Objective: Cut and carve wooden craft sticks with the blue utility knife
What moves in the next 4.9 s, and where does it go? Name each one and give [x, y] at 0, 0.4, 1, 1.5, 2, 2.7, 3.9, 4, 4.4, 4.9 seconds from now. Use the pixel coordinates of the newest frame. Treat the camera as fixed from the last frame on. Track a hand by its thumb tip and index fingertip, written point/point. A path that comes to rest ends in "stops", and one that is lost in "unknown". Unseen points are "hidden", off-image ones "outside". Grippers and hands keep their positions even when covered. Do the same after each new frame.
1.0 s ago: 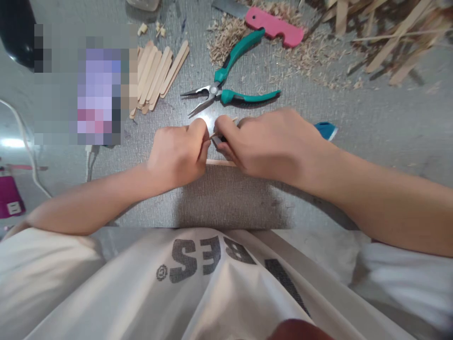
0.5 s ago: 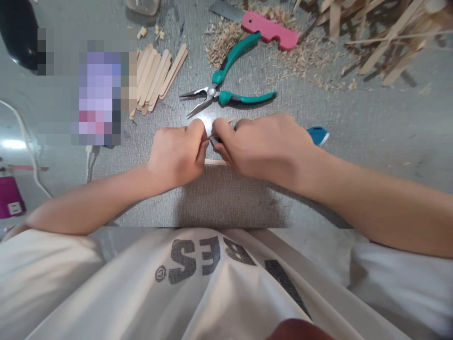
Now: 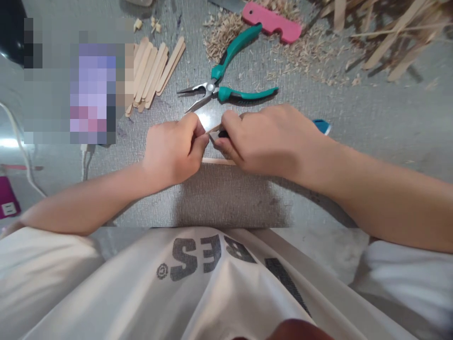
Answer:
blue utility knife: [270, 132] [273, 131] [272, 129] [273, 129] [272, 135] [274, 139] [267, 130] [268, 128] [258, 121] [251, 130]
wooden craft stick: [214, 129] [214, 131] [214, 131] [214, 131] [216, 127] [216, 126] [215, 125] [216, 124] [215, 116] [219, 106]
left hand: [200, 136]/[196, 141] [204, 137]/[197, 141] [203, 137]/[198, 142] [201, 138]/[197, 143] [203, 137]/[198, 145] [204, 141]/[201, 146] [217, 129]/[195, 136] [219, 129]/[194, 136] [205, 122]/[200, 133] [209, 118]/[202, 134]
right hand: [217, 140]/[224, 126] [218, 140]/[227, 137] [219, 140]/[225, 138] [220, 140]/[226, 138] [219, 140]/[227, 133] [219, 139]/[225, 134] [212, 136]/[237, 140] [215, 133]/[234, 138] [215, 128]/[224, 125] [227, 141]/[238, 138]

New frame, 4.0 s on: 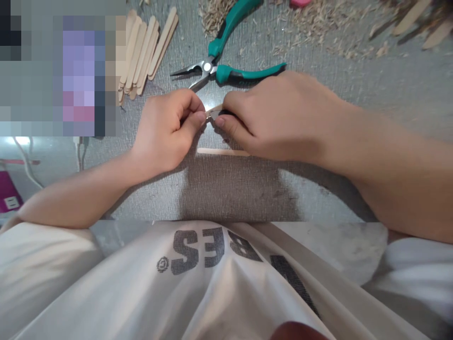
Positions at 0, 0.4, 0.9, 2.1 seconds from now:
blue utility knife: [273, 113] [262, 106] [252, 115] [242, 139]
wooden craft stick: [214, 110] [213, 101] [214, 86] [215, 83]
left hand: [217, 116]/[191, 125] [202, 109]/[197, 121] [204, 100]/[198, 121] [209, 96]/[201, 124]
right hand: [214, 122]/[235, 126] [214, 116]/[225, 113] [225, 127]/[239, 126] [196, 96]/[223, 129]

